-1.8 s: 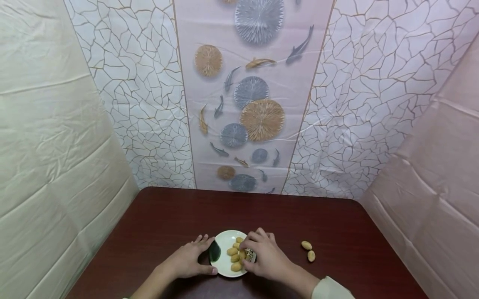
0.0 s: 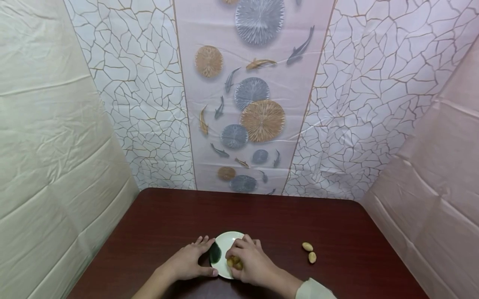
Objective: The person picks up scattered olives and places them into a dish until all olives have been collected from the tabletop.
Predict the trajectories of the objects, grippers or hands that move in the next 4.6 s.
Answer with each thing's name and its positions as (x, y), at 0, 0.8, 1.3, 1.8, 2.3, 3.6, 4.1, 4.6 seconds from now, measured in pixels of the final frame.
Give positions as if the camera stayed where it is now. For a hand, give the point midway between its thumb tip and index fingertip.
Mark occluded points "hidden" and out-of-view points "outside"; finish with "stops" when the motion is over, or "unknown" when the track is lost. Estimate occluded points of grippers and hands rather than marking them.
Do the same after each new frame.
right hand: (234, 263) (239, 260) (254, 256) (270, 255) (287, 255) (311, 258) (313, 260) (309, 257)

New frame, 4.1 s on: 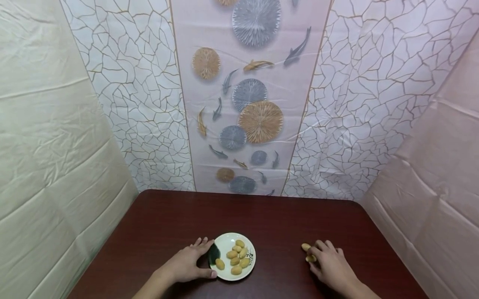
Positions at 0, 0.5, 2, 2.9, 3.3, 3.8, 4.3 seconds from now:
yellow olive: (311, 258) (308, 257) (265, 252) (239, 246) (232, 245) (224, 246) (227, 252)
right hand: (312, 261) (308, 258) (268, 253) (242, 246) (235, 246) (234, 244) (243, 243)

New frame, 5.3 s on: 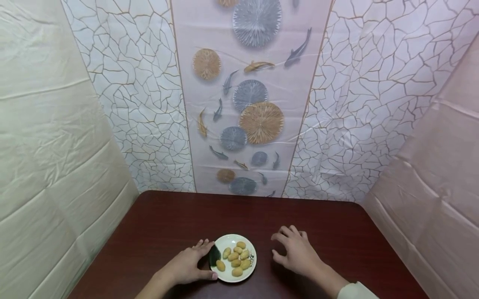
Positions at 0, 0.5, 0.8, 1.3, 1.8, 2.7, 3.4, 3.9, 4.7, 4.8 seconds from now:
yellow olive: (307, 249) (307, 249) (307, 249) (308, 249) (305, 248) (286, 247) (268, 253) (255, 257) (235, 264) (233, 264)
right hand: (276, 244) (295, 247) (305, 248) (309, 249) (306, 249) (288, 247) (271, 252) (259, 257) (238, 263) (236, 264)

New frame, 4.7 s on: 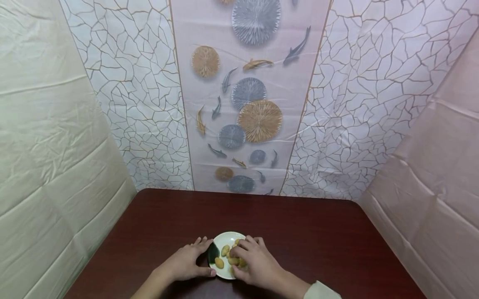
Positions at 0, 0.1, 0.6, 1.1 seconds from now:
yellow olive: (234, 261) (232, 261) (228, 265) (225, 266)
right hand: (237, 260) (235, 262) (230, 264) (228, 266)

